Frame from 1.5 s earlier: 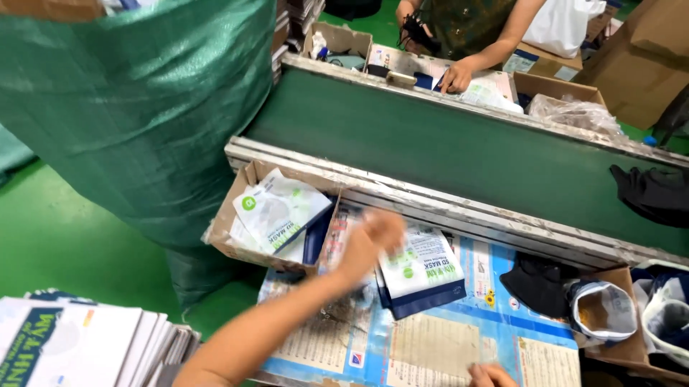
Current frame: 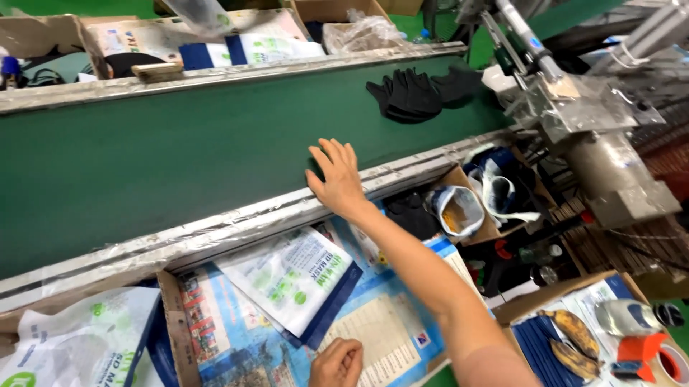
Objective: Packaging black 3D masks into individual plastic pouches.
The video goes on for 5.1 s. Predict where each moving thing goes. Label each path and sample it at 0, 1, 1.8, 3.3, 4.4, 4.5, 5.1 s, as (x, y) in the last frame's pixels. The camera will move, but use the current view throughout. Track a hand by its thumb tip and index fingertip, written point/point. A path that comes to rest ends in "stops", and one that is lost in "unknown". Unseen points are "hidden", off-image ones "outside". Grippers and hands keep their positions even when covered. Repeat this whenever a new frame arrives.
stack of black masks: (408, 97) (347, 216) outside (399, 285) (398, 309) (403, 268) (402, 317)
white and navy mask pouch: (296, 277) (296, 277) (296, 277) (292, 279) (338, 276) (328, 217) (330, 382)
left hand: (357, 352)/(357, 349) (361, 349)/(355, 340) outside (329, 327)/(324, 316) (357, 335)/(344, 324) (355, 301)/(340, 290) (353, 355)/(341, 341)
right hand: (309, 173)/(315, 146) (385, 216)/(384, 210) outside/(362, 370) (378, 297)/(370, 290) (360, 325)/(359, 304) (352, 328)/(349, 304) (374, 344)/(362, 300)

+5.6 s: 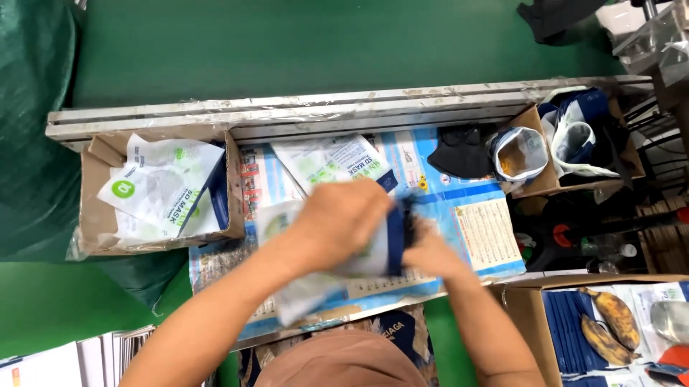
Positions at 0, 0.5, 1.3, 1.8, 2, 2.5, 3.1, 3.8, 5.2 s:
white and navy mask pouch: (334, 253) (384, 244) (396, 276) (388, 276) (382, 258) (231, 43) hidden hidden hidden
stack of black masks: (560, 18) (560, 18) (560, 18) (560, 18) (560, 18) (560, 18) (560, 18) (560, 18) (480, 8)
left hand: (388, 209)/(379, 210) (401, 234)/(393, 211) (396, 265)/(391, 259) (396, 264)/(391, 253) (382, 244)/(368, 236) (123, 31)/(127, 49) (335, 185)/(336, 183) (374, 240)/(373, 239) (432, 264)/(430, 262)
right hand: (387, 254)/(389, 225) (388, 237)/(391, 226) (402, 270)/(407, 268) (404, 267)/(404, 260) (413, 264)/(414, 253) (467, 245)/(465, 249) (422, 222)/(421, 208) (375, 78)/(383, 65) (466, 40)/(495, 12)

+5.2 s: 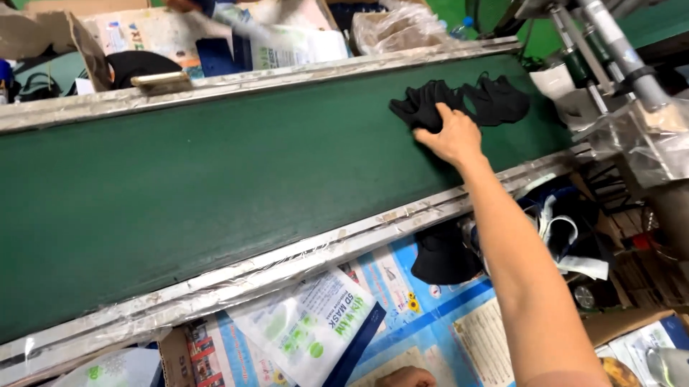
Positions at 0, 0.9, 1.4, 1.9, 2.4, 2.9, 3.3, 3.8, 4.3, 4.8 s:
stack of black masks: (428, 106) outside outside outside outside outside outside outside outside outside
white and navy mask pouch: (312, 328) (312, 328) (312, 328) (312, 328) (312, 328) (312, 336) (306, 310) (304, 304) (306, 311) (323, 337)
left hand: (430, 386)/(427, 383) outside/(359, 383) outside outside outside outside (344, 367)/(333, 352) (338, 362)/(330, 348) outside/(345, 384) outside
right hand: (418, 134)/(441, 103) outside/(397, 359) outside outside outside (401, 383)/(394, 361) (394, 376)/(393, 357) (388, 376)/(393, 351) (384, 371)/(389, 348) outside/(386, 379)

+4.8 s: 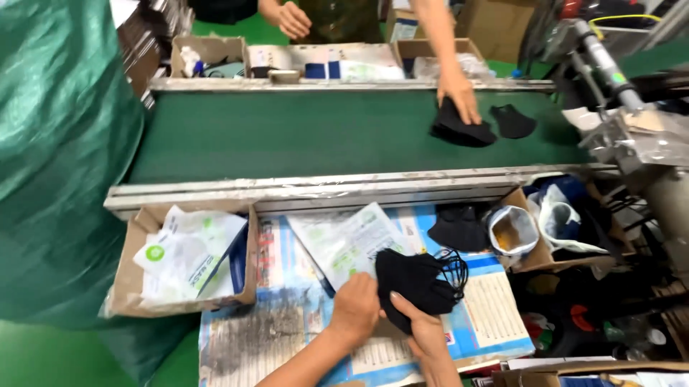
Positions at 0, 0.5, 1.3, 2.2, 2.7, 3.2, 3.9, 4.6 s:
stack of black masks: (416, 285) (419, 310) hidden hidden hidden hidden hidden hidden
white and navy mask pouch: (355, 247) (374, 247) (391, 342) (423, 375) outside (415, 365) (191, 83) hidden
left hand: (380, 296)/(374, 290) (387, 302)/(384, 299) (427, 379)/(415, 346) unknown
right hand: (394, 300)/(396, 285) (399, 316)/(395, 303) (427, 340)/(422, 326) outside outside outside (440, 360)/(441, 358) (432, 282)/(439, 264)

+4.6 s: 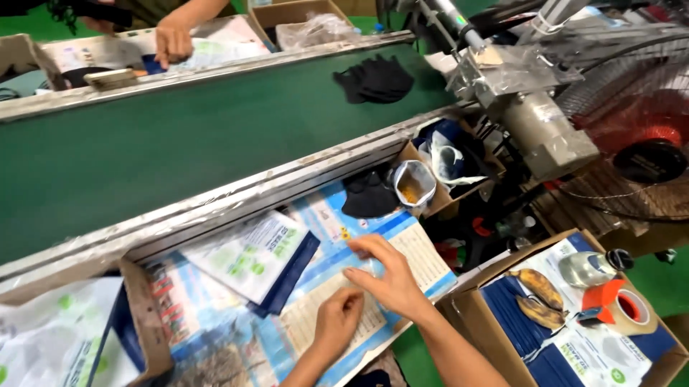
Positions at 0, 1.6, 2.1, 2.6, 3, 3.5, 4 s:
stack of black masks: (375, 80) (333, 264) (339, 298) (349, 301) (337, 330) (338, 314) (335, 304)
right hand: (349, 272)/(350, 250) (342, 286)/(328, 266) (325, 335)/(318, 301) (346, 355)/(347, 333) (342, 343)/(335, 309) (372, 345)/(354, 316) (350, 343)/(347, 313)

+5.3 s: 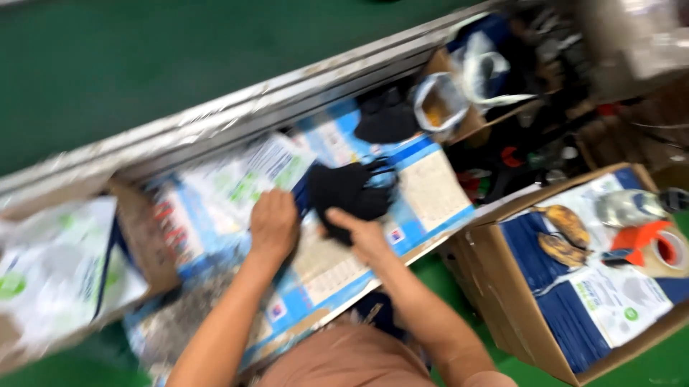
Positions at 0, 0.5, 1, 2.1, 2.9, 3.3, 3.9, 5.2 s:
stack of black masks: (347, 193) (343, 225) (343, 267) hidden hidden hidden hidden hidden
white and navy mask pouch: (256, 181) (252, 212) (303, 273) (350, 285) (355, 289) (369, 300) (304, 279) hidden
left hand: (289, 209)/(288, 204) (304, 241)/(298, 239) unknown
right hand: (329, 214)/(324, 207) (320, 241)/(313, 231) (347, 302)/(343, 283) (361, 278)/(366, 268) (367, 280)/(371, 276) (363, 295)/(366, 290) (355, 301)/(367, 305) (327, 212)/(325, 186)

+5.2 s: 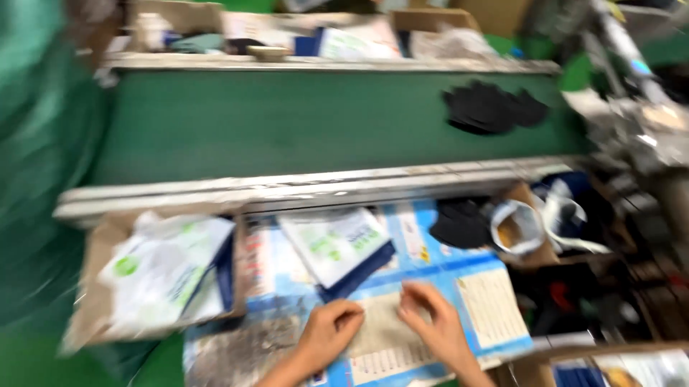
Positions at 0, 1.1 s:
stack of black masks: (481, 109) (371, 247)
right hand: (402, 313)/(406, 289) (420, 231)/(417, 207)

